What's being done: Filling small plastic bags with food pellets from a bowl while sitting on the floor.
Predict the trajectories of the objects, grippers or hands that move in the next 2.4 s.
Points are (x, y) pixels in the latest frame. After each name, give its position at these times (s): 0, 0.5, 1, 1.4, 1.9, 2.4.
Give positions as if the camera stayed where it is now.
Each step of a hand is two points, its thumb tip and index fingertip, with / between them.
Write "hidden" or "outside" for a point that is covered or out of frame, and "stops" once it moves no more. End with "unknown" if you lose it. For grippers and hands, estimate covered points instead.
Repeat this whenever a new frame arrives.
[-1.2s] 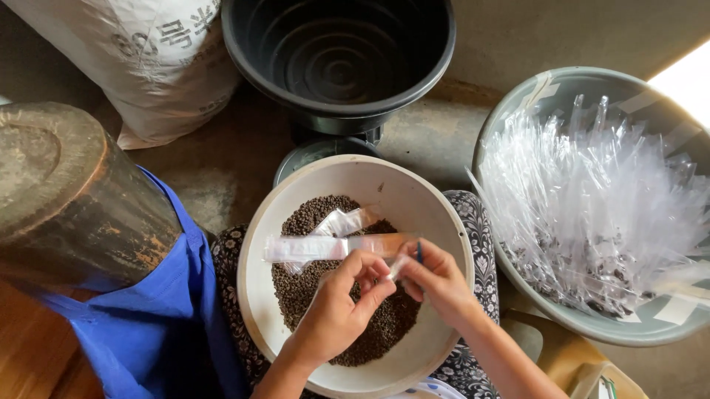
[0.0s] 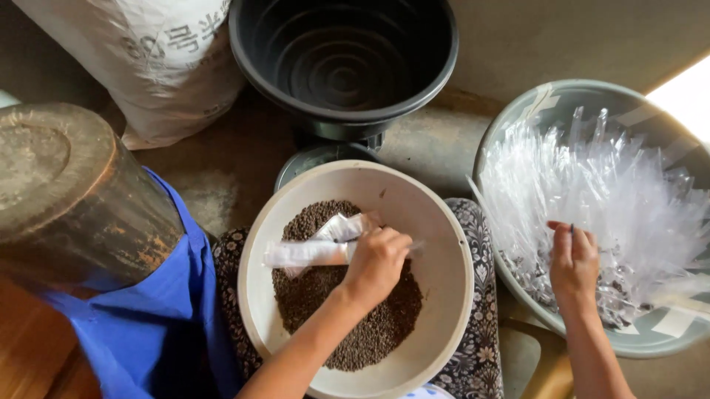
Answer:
small blue-handled scoop: (571, 228) (510, 247) (416, 275) (435, 270) (459, 264) (403, 255)
small clear plastic bag: (408, 247) (364, 312) (395, 315) (365, 340) (407, 265) hidden
small clear plastic bag: hidden hidden hidden hidden (354, 250) (379, 278)
left hand: (402, 246)/(411, 242) (378, 332)/(349, 317) (406, 332)/(390, 314) (389, 272)/(352, 253) (352, 250)/(364, 248) (375, 282)/(386, 276)
right hand: (561, 229)/(548, 226) (369, 289)/(364, 283) (416, 247)/(411, 270) (367, 317)/(356, 308) (433, 270)/(427, 271) (384, 258)/(399, 257)

